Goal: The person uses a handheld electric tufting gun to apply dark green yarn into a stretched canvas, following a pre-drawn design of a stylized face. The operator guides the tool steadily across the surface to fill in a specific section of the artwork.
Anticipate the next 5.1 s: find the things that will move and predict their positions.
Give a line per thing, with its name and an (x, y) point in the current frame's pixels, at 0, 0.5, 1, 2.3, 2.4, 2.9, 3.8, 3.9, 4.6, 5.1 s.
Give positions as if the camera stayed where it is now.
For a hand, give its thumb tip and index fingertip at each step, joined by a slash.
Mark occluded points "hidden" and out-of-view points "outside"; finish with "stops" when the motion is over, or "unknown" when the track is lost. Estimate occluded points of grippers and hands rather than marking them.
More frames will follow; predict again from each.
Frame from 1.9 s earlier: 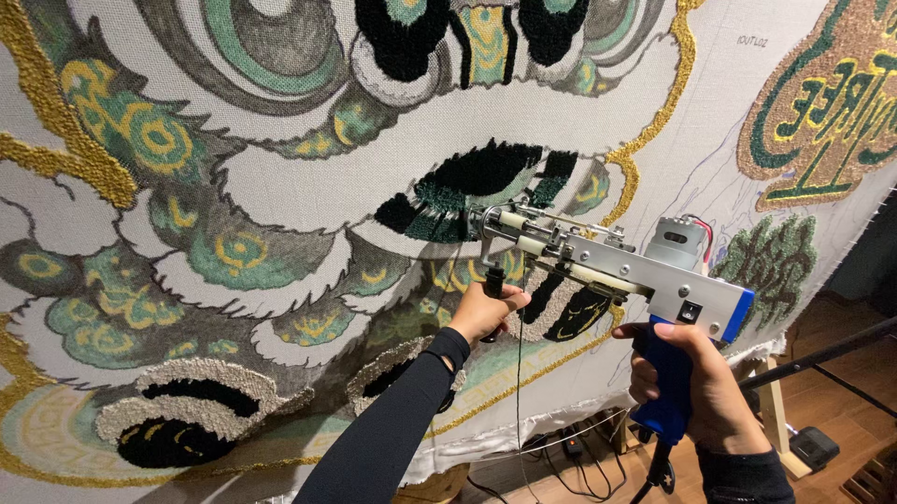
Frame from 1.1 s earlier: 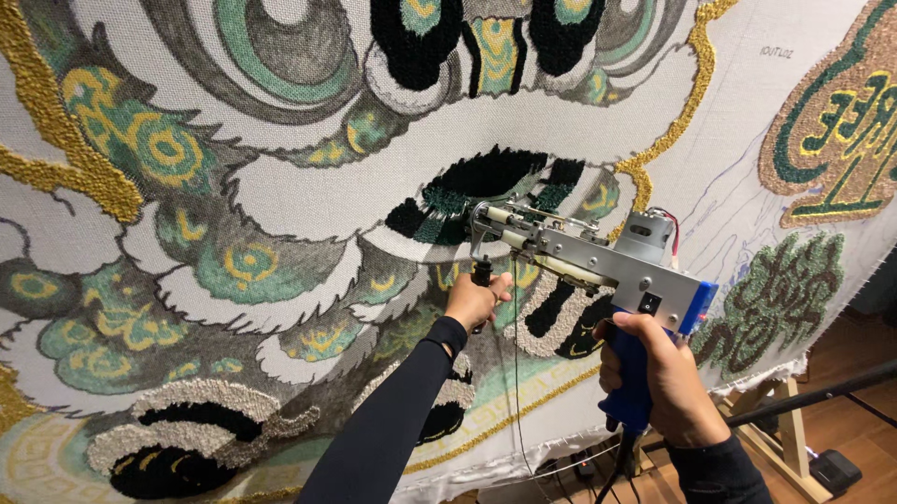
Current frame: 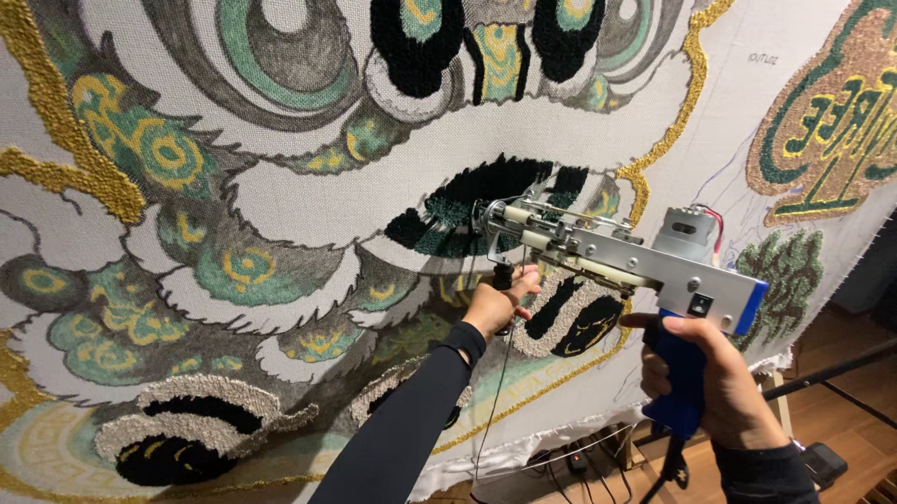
silver and blue tufting gun: (645, 266) (698, 279) (666, 285) (605, 264) (602, 263) (605, 255) (673, 278) (688, 279) (660, 286) (653, 284)
left hand: (533, 276)/(537, 271) (558, 291)/(560, 294) (539, 303)/(545, 301) (509, 271)/(507, 275) (506, 269)/(505, 273) (504, 260)/(504, 266) (553, 292)/(552, 294) (557, 295)/(553, 297) (548, 305)/(546, 298) (547, 304)/(542, 300)
right hand: (676, 322)/(641, 334) (747, 344)/(676, 339) (707, 345)/(650, 342) (619, 317)/(596, 334) (615, 315)/(595, 334) (614, 304)/(592, 327) (715, 341)/(658, 338) (731, 346)/(665, 336) (699, 346)/(645, 343) (691, 343)/(641, 349)

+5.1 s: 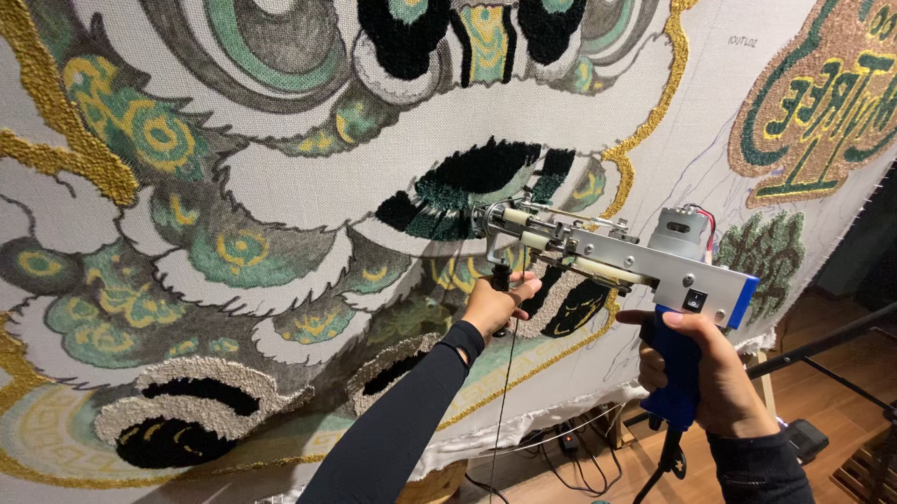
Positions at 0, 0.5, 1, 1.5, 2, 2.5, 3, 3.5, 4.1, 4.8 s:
silver and blue tufting gun: (639, 262) (607, 246) (595, 241) (600, 236) (632, 250) (672, 265) (711, 261) (718, 263) (671, 258) (655, 253)
left hand: (537, 284)/(532, 280) (515, 267)/(513, 264) (505, 255)/(503, 249) (508, 246)/(503, 240) (525, 264)/(520, 254) (550, 266)/(528, 250) (577, 269)/(582, 267) (504, 225)/(491, 214) (474, 193)/(471, 189) (540, 271)/(544, 274)
right hand: (674, 316)/(627, 324) (627, 293)/(587, 300) (609, 288)/(591, 307) (613, 280)/(585, 299) (659, 298)/(628, 323) (712, 322)/(646, 316) (765, 321)/(689, 310) (774, 321)/(693, 312) (718, 303)/(651, 301) (705, 292)/(642, 299)

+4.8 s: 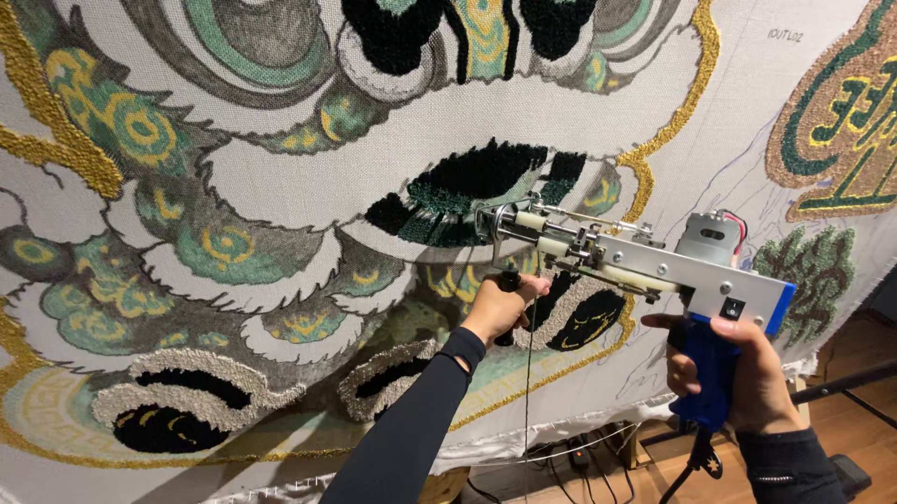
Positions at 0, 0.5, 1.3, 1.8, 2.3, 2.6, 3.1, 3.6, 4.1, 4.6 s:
silver and blue tufting gun: (667, 272) (667, 273) (665, 271) (650, 261) (593, 259) (596, 256) (609, 249) (653, 254) (711, 275) (674, 275)
left hand: (541, 284)/(546, 286) (541, 287)/(537, 297) (537, 282)/(535, 289) (530, 271)/(524, 280) (484, 262)/(473, 266) (481, 258)/(470, 262) (485, 251)/(472, 252) (537, 261)/(535, 254) (559, 280)/(553, 285) (546, 281)/(545, 283)
right hand: (719, 321)/(649, 322) (716, 321)/(645, 324) (712, 320)/(645, 325) (693, 314)/(635, 320) (608, 312)/(595, 326) (608, 311)/(587, 330) (623, 303)/(596, 323) (694, 311)/(630, 312) (772, 344)/(688, 336) (729, 336)/(654, 332)

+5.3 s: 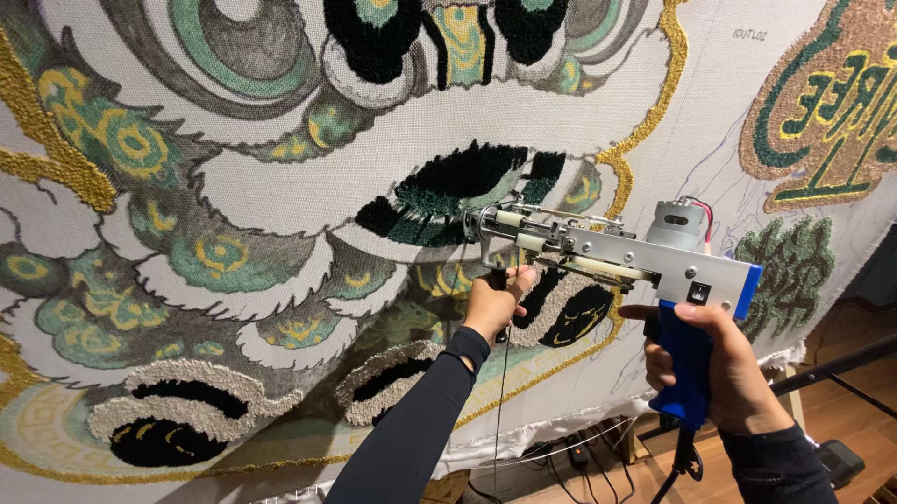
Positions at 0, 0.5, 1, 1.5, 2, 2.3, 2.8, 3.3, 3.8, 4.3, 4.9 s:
silver and blue tufting gun: (639, 259) (603, 251) (592, 243) (601, 237) (643, 248) (677, 257) (660, 261) (646, 260) (629, 255) (586, 245) (590, 240)
left hand: (531, 275)/(529, 271) (512, 263)/(504, 258) (504, 249)/(496, 248) (508, 244)/(500, 241) (530, 262)/(529, 260) (546, 267)/(543, 267) (538, 275)/(534, 275) (531, 283)/(523, 285) (524, 274)/(519, 274) (500, 259)/(499, 260) (501, 246)/(497, 246)
right hand: (683, 310)/(627, 313) (627, 294)/(616, 327) (614, 291)/(590, 314) (625, 281)/(591, 303) (687, 298)/(630, 298) (728, 311)/(652, 310) (708, 316)/(645, 318) (692, 308)/(630, 312) (669, 301)/(614, 307) (603, 298)/(574, 312) (608, 286)/(583, 309)

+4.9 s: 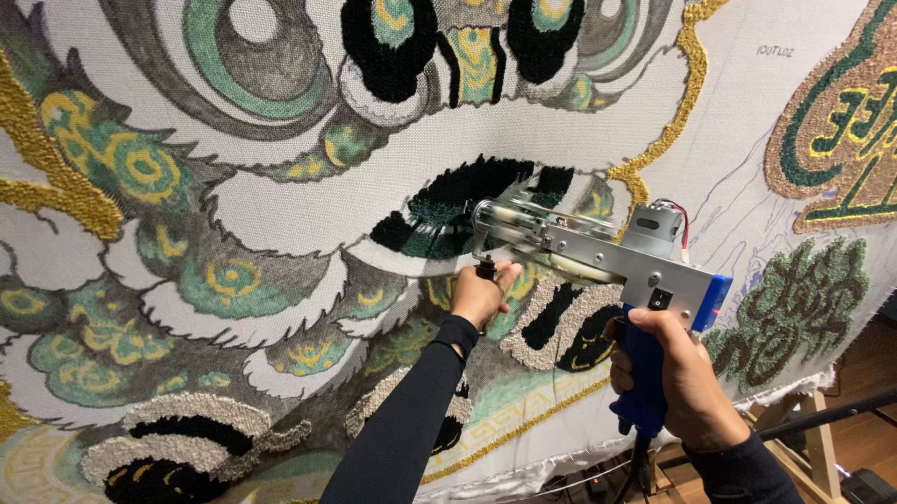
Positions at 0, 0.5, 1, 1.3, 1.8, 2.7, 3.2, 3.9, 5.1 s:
silver and blue tufting gun: (612, 263) (637, 267) (706, 284) (694, 286) (673, 286) (632, 273) (614, 267) (634, 264) (689, 286)
left hand: (518, 268)/(512, 268) (535, 279)/(523, 268) (562, 287)/(564, 291) (559, 289)/(556, 298) (546, 300)/(543, 306) (533, 289)/(530, 284) (522, 271)/(516, 268) (533, 268)/(524, 257) (559, 298)/(553, 299)
right hand: (637, 313)/(610, 337) (678, 323)/(627, 331) (771, 349)/(686, 343) (754, 350)/(677, 346) (728, 345)/(662, 342) (670, 331)/(625, 338) (641, 319)/(617, 337) (666, 318)/(620, 325) (744, 348)/(674, 343)

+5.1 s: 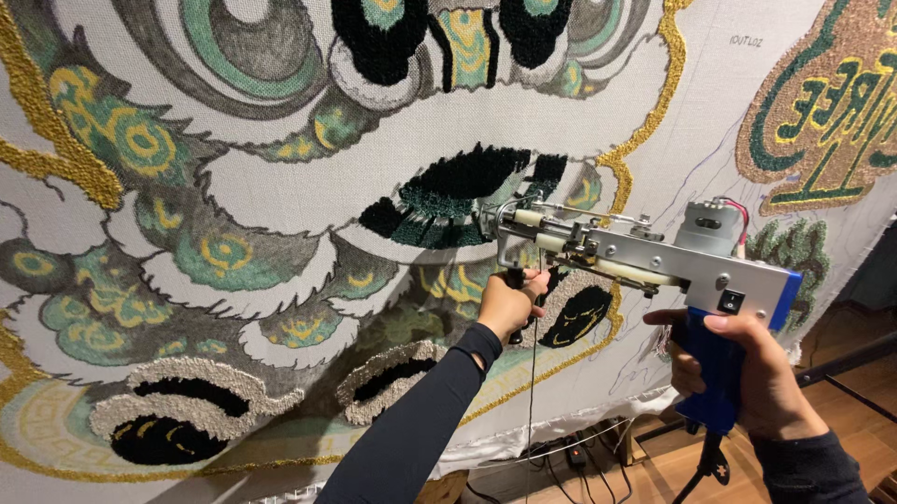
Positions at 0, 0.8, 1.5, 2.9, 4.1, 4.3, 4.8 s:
silver and blue tufting gun: (667, 263) (629, 255) (595, 246) (608, 241) (682, 262) (666, 263) (652, 261)
left hand: (546, 277)/(541, 278) (531, 274)/(526, 268) (508, 261)/(504, 255) (516, 252)/(505, 248) (551, 272)/(548, 275) (543, 275)/(540, 275) (541, 273)/(537, 274)
right hand: (713, 319)/(651, 316) (666, 302)/(618, 306) (613, 294)/(596, 312) (629, 290)/(600, 310) (733, 319)/(666, 321) (714, 315)/(658, 325) (695, 308)/(642, 318)

